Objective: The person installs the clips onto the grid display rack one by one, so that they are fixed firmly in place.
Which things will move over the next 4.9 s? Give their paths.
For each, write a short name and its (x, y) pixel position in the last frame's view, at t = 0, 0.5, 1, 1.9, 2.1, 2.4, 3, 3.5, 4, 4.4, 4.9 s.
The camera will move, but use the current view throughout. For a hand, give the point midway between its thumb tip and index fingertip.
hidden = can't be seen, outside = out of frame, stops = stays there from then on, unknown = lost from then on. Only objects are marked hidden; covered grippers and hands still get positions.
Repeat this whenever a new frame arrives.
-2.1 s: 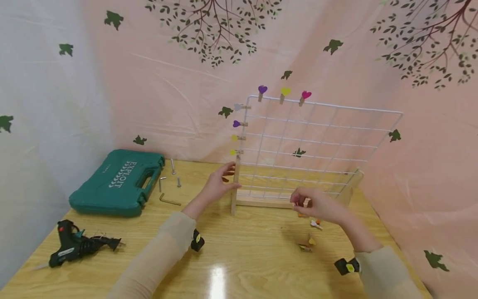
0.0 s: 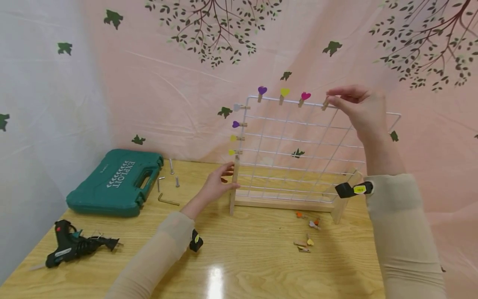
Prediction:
orange heart clip: (301, 215) (301, 215) (301, 215) (299, 216) (298, 216) (300, 220) (302, 198) (339, 155) (367, 106) (354, 102) (349, 105)
right hand: (332, 95) (327, 127) (308, 196) (298, 217) (296, 218) (297, 221) (304, 198) (345, 154) (377, 100) (363, 94) (355, 99)

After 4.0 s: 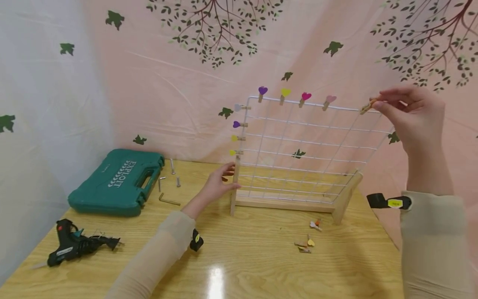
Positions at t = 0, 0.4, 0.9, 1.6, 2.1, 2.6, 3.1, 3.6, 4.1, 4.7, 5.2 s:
orange heart clip: (367, 106) (355, 102) stops
white heart clip: (314, 225) (314, 225) (314, 225) (314, 225) (314, 225) (311, 223) (311, 222) (320, 200) (366, 138) (375, 106) (372, 106)
right hand: (378, 100) (364, 94) (356, 99) (328, 152) (314, 206) (309, 223) (309, 223) (319, 199) (371, 134) (381, 99) (378, 101)

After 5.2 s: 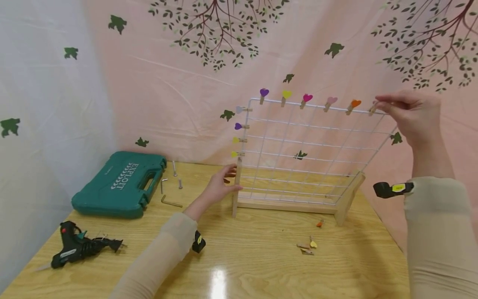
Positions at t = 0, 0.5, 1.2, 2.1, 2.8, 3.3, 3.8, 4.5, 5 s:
orange heart clip: (320, 223) (320, 223) (320, 223) (318, 224) (319, 215) (349, 170) (394, 122) (395, 110) (395, 110)
right hand: (380, 102) (383, 98) (332, 185) (317, 226) (316, 217) (345, 172) (405, 113) (400, 99) (400, 100)

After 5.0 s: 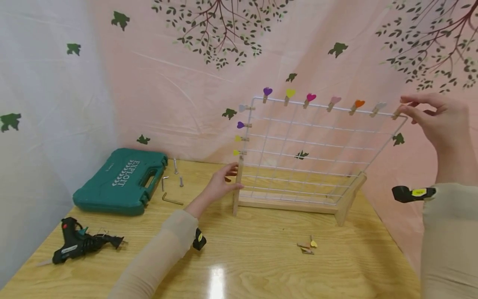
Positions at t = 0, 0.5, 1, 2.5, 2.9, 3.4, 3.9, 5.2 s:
yellow heart clip: (314, 243) (314, 243) (314, 243) (313, 228) (328, 199) (367, 166) (407, 138) (401, 134)
right hand: (404, 101) (372, 127) (314, 194) (312, 229) (327, 201) (376, 166) (420, 137) (418, 129)

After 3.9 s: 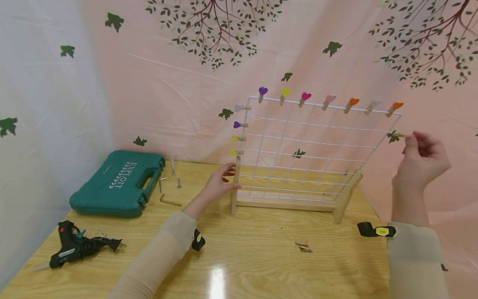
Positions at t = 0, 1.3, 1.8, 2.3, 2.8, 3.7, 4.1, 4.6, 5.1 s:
orange heart clip: (306, 250) (306, 250) (306, 250) (306, 250) (305, 248) (300, 234) (313, 209) (344, 171) (355, 168)
right hand: (413, 134) (411, 127) (348, 154) (302, 217) (302, 244) (301, 232) (314, 209) (347, 174) (361, 170)

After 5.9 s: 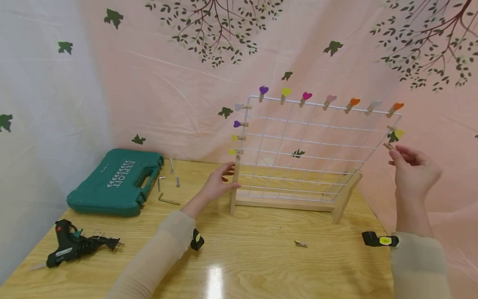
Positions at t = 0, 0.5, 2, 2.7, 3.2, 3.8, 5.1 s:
pale pink wooden clip: (301, 244) (301, 244) (301, 244) (299, 242) (314, 213) (360, 174) (370, 160)
right hand: (394, 147) (389, 143) (296, 239) (298, 241) (313, 208) (369, 177) (376, 159)

